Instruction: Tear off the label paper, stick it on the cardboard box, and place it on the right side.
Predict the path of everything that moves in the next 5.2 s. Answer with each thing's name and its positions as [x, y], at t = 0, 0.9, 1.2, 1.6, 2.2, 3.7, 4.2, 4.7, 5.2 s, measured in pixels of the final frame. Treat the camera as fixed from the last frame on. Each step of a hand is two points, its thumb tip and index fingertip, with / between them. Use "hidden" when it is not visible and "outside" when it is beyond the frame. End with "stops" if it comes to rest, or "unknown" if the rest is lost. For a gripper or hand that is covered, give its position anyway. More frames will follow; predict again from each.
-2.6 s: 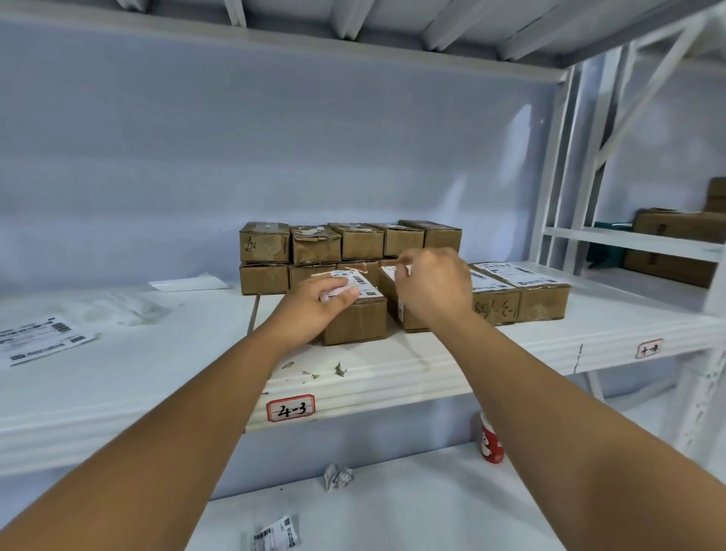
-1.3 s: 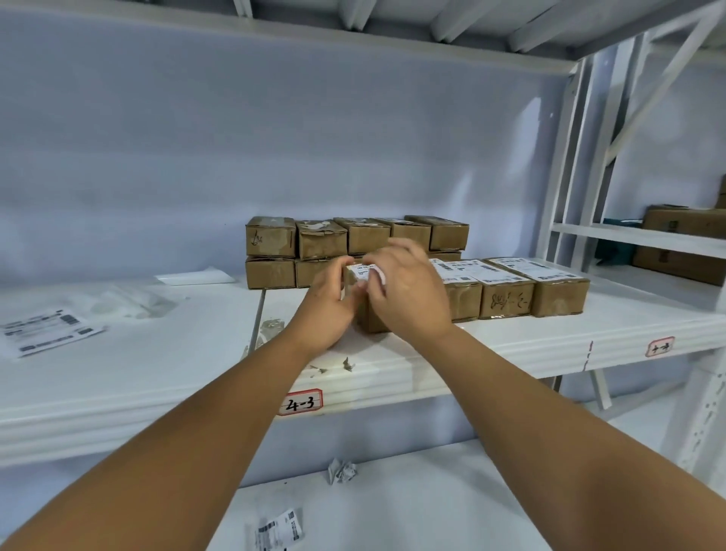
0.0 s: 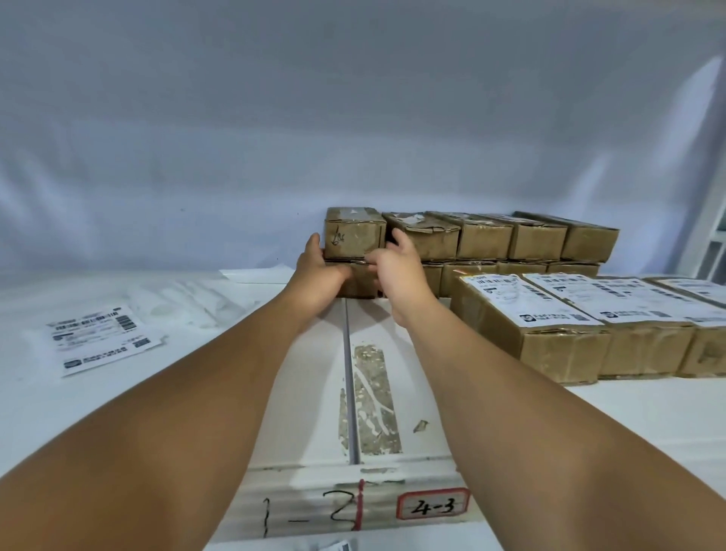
brown cardboard box with black scribble: [354, 232] [341, 235] [353, 229] [358, 235] [405, 327] [451, 327] stops
white printed shipping label: [102, 337] [102, 337] [102, 337] [102, 337] [102, 337] [116, 329] [171, 335] [123, 280] [224, 237]
left hand: [354, 264]/[339, 237] [343, 240]/[317, 220] [350, 233]/[328, 207] [365, 250]/[358, 235] [425, 345]/[421, 310] [147, 359]/[129, 366] [87, 354]/[109, 344] [148, 325]/[129, 306] [186, 258]/[193, 248]
right hand: [370, 257]/[387, 229] [353, 238]/[381, 204] [357, 228]/[365, 219] [385, 236]/[381, 234] [446, 329]/[435, 315] [210, 359]/[192, 354] [183, 333]/[166, 317] [174, 322]/[150, 303] [265, 265]/[254, 259]

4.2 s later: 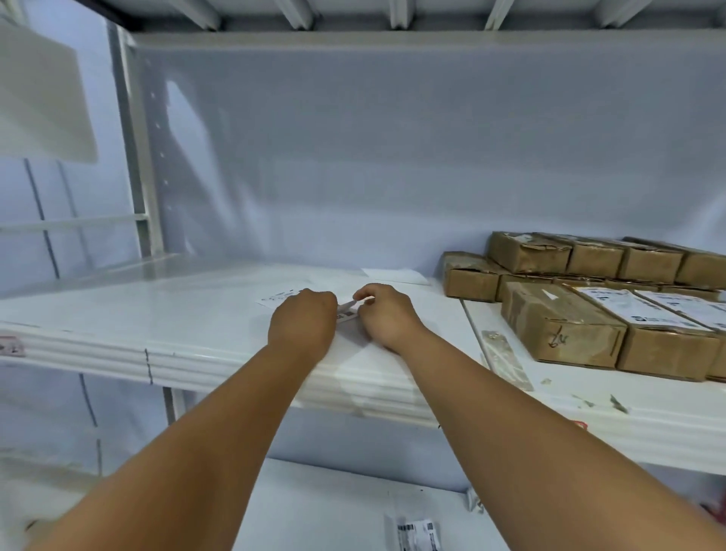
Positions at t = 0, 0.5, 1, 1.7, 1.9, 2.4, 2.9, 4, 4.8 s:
white printed shipping label: [346, 308] [332, 266] [394, 243] [415, 244] [420, 251] [434, 269] [445, 260] [451, 260] [447, 245]
left hand: [314, 309]/[319, 306] [362, 293]/[346, 281] [378, 255]/[384, 248] [391, 277]/[405, 274] [418, 282]/[423, 274] [427, 275]/[430, 268] [429, 273]/[431, 268] [427, 273]/[436, 270] [424, 280]/[433, 272]
right hand: [365, 304]/[351, 293] [365, 296]/[355, 281] [426, 263]/[423, 258] [451, 267]/[444, 273] [447, 282]/[446, 279] [440, 284]/[434, 273] [440, 281]/[437, 273] [440, 267]/[439, 273] [470, 274]/[468, 262]

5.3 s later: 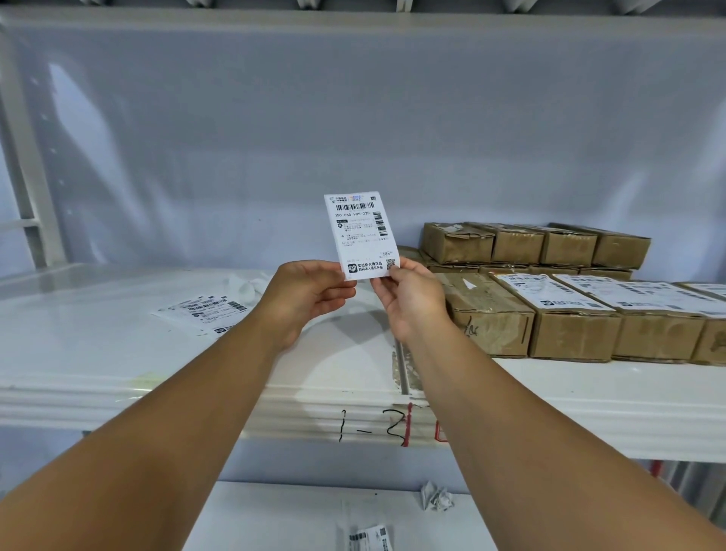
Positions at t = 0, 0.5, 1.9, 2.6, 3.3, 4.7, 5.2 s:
white printed shipping label: [362, 235] [361, 234] [283, 266] [306, 256] [285, 251] [360, 254] [374, 228]
left hand: [343, 274]/[350, 270] [344, 275]/[352, 275] [336, 277]/[340, 282] [330, 272]/[343, 286] [335, 279]/[333, 283] [232, 266]/[242, 269] [242, 267]/[248, 258]
right hand: [386, 266]/[385, 255] [386, 268]/[385, 257] [346, 277]/[336, 273] [344, 276]/[337, 276] [346, 273]/[331, 274] [412, 250]/[396, 259] [389, 239]/[382, 245]

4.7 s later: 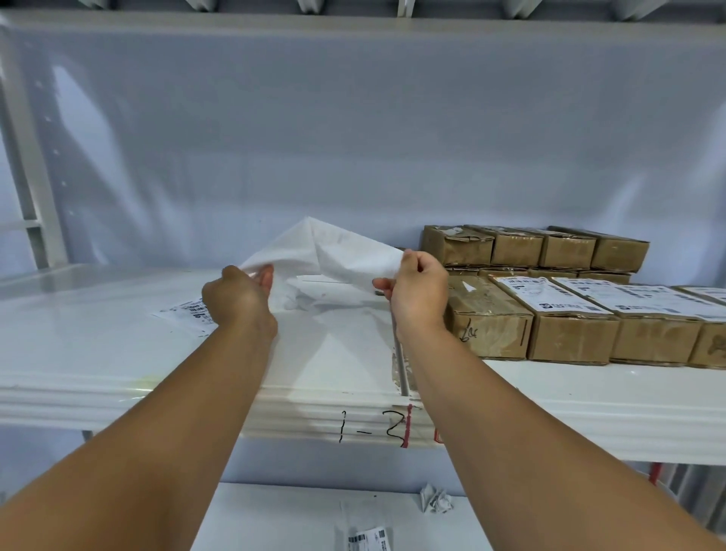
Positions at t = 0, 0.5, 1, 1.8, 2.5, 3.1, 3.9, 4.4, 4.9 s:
white printed shipping label: [361, 257] [374, 231] [362, 240] [339, 245] [482, 250] [480, 272] [477, 277] stops
translucent white label backing paper: [284, 252] [272, 249] [284, 262] [302, 281] stops
left hand: [234, 268]/[243, 271] [243, 269]/[250, 260] [278, 259]/[283, 275] [325, 257]/[325, 245] [455, 260]/[469, 258] [458, 281]/[467, 276] [465, 287]/[464, 274] stops
right hand: [413, 253]/[396, 261] [390, 241]/[382, 248] [363, 258]/[366, 249] [374, 265]/[358, 249] [526, 291]/[507, 279] [526, 297]/[506, 289] [529, 296]/[506, 284] [528, 301]/[504, 293] [526, 299]/[501, 295]

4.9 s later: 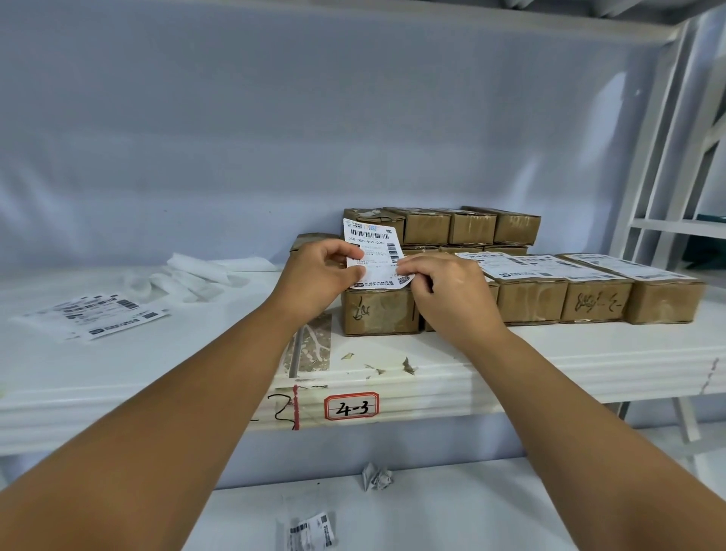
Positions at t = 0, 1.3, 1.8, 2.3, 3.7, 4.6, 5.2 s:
brown cardboard box with black scribble: [380, 306] [380, 306] [380, 306] [380, 306] [380, 292] [397, 290] [397, 290]
plain taped brown cardboard box: [311, 241] [311, 241] [311, 241] [311, 241] [311, 241] [302, 244] [281, 252]
white printed shipping label: [375, 255] [389, 270] [389, 280] [383, 273] [375, 269] [388, 270] [388, 270]
left hand: [362, 266]/[364, 252] [380, 270]/[397, 275] [403, 263]/[408, 272] [376, 269]/[386, 267] [344, 257]/[340, 251] [156, 303]/[144, 292] [198, 299]/[169, 308]
right hand: [421, 273]/[400, 271] [421, 284]/[400, 284] [416, 274]/[400, 286] [411, 275]/[406, 290] [395, 276]/[392, 272] [281, 271]/[287, 227] [267, 268]/[287, 243]

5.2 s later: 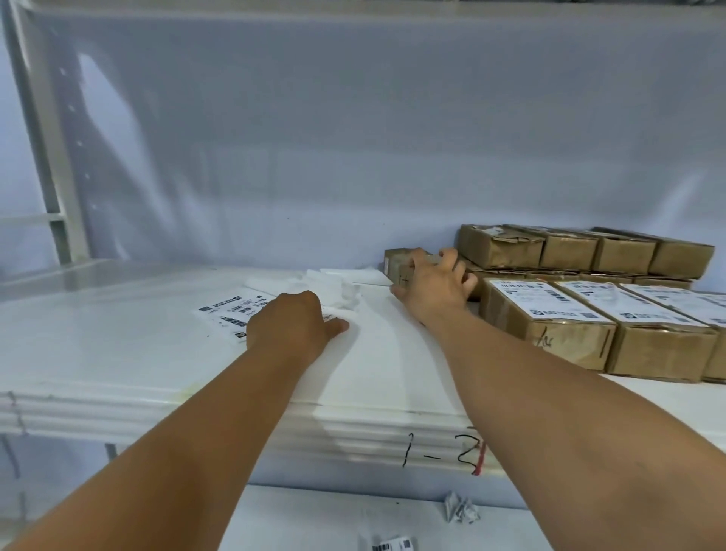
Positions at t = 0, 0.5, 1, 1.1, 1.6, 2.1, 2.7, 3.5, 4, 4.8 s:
plain taped brown cardboard box: [407, 268] [405, 274] [408, 296] [413, 300] [445, 316] stops
white printed shipping label: [252, 310] [256, 310] [353, 263] [367, 257] [422, 198] [455, 208] [441, 217] [436, 220] stops
left hand: [341, 312]/[312, 318] [308, 301]/[320, 294] [327, 293]/[342, 290] [339, 295]/[355, 269] [393, 270]/[410, 239] [416, 269]/[423, 256] [386, 260]/[397, 260] [389, 267]/[405, 268] [391, 266]/[406, 268] [395, 270]/[404, 273]
right hand: [394, 284]/[413, 259] [388, 289]/[411, 264] [379, 315]/[415, 281] [380, 318]/[418, 279] [429, 228]/[415, 236] [454, 240]/[445, 247] [455, 239]/[443, 242] [451, 245]/[439, 247] [452, 245]/[440, 249] [454, 245]/[444, 241]

